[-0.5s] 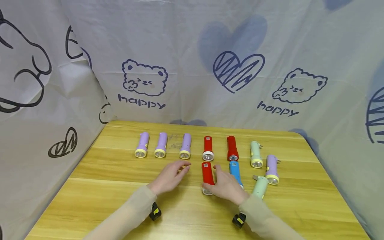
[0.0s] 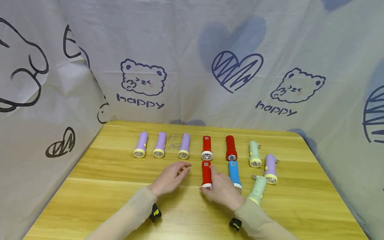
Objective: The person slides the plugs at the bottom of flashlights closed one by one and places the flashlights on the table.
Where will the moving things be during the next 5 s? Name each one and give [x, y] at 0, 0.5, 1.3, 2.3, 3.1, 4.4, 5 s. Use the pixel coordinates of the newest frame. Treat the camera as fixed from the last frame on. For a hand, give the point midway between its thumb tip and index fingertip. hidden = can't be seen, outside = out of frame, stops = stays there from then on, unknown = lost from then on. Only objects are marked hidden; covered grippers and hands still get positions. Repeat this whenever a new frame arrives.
mint green flashlight: [257, 190] [257, 190] [257, 190] [257, 190] [258, 191] [261, 170] [248, 163]
left hand: [189, 164] [190, 164] [191, 160] [201, 163] [214, 164] [206, 161] [200, 154]
right hand: [203, 176] [203, 176] [225, 171] [231, 182] [245, 181] [246, 168] [240, 154]

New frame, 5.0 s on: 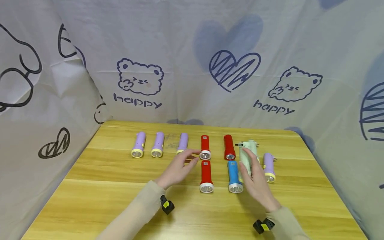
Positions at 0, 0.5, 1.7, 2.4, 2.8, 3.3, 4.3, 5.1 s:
mint green flashlight: [245, 163] [232, 157] [210, 162] [204, 162] [205, 161] [205, 164] [203, 166] [202, 166]
left hand: [198, 154] [196, 149] [200, 144] [197, 150] [198, 150] [200, 154] [197, 156] [196, 155]
right hand: [238, 153] [227, 151] [207, 159] [202, 160] [204, 159] [203, 161] [200, 163] [200, 163]

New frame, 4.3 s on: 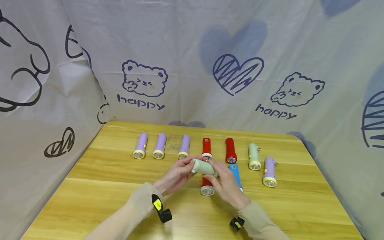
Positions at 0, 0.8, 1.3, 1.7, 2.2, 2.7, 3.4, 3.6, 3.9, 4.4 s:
mint green flashlight: [205, 168] [204, 169] [203, 169] [203, 167] [205, 169] [205, 171] [207, 171] [207, 170] [203, 173] [195, 180]
right hand: [202, 165] [202, 165] [201, 166] [201, 166] [203, 167] [202, 169] [202, 169] [202, 170] [198, 173] [191, 178]

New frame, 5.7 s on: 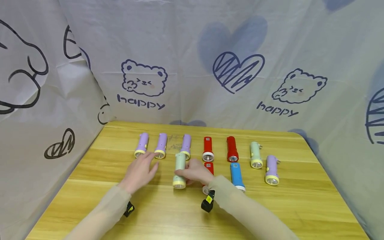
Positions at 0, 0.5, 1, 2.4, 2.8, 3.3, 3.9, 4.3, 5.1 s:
mint green flashlight: [180, 171] [180, 177] [181, 178] [186, 183] [186, 183] [185, 189] stops
left hand: [159, 156] [159, 159] [160, 162] [162, 164] [164, 162] [172, 153] [197, 149] [210, 150] [216, 154]
right hand: [177, 171] [178, 175] [179, 172] [181, 173] [182, 170] [198, 157] [237, 148] [248, 146] [242, 148]

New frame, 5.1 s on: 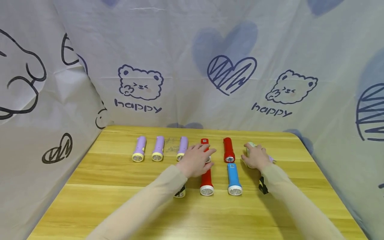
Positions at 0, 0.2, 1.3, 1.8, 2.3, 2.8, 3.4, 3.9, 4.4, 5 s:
mint green flashlight: [251, 154] [251, 154] [249, 151] [245, 148] [234, 150] [224, 162] [214, 168] [213, 170] stops
left hand: [213, 155] [214, 157] [214, 158] [209, 155] [200, 148] [196, 146] [202, 147] [205, 151] [201, 158] [203, 160]
right hand: [239, 148] [239, 151] [238, 152] [234, 150] [229, 146] [219, 157] [208, 165] [207, 166] stops

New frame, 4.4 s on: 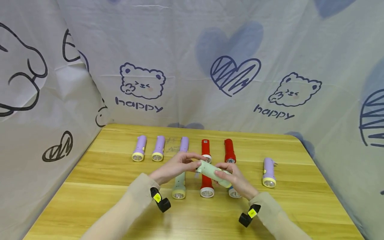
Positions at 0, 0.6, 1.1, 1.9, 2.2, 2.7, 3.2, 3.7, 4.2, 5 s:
mint green flashlight: [214, 173] [213, 174] [214, 174] [211, 176] [210, 176] [208, 176] [209, 175] [207, 176] [203, 180] [190, 186]
left hand: [202, 160] [204, 162] [204, 161] [203, 159] [202, 158] [201, 158] [201, 159] [201, 162] [197, 159] [187, 159]
right hand: [210, 169] [209, 170] [209, 169] [208, 171] [207, 171] [205, 171] [205, 170] [204, 172] [200, 174] [187, 181]

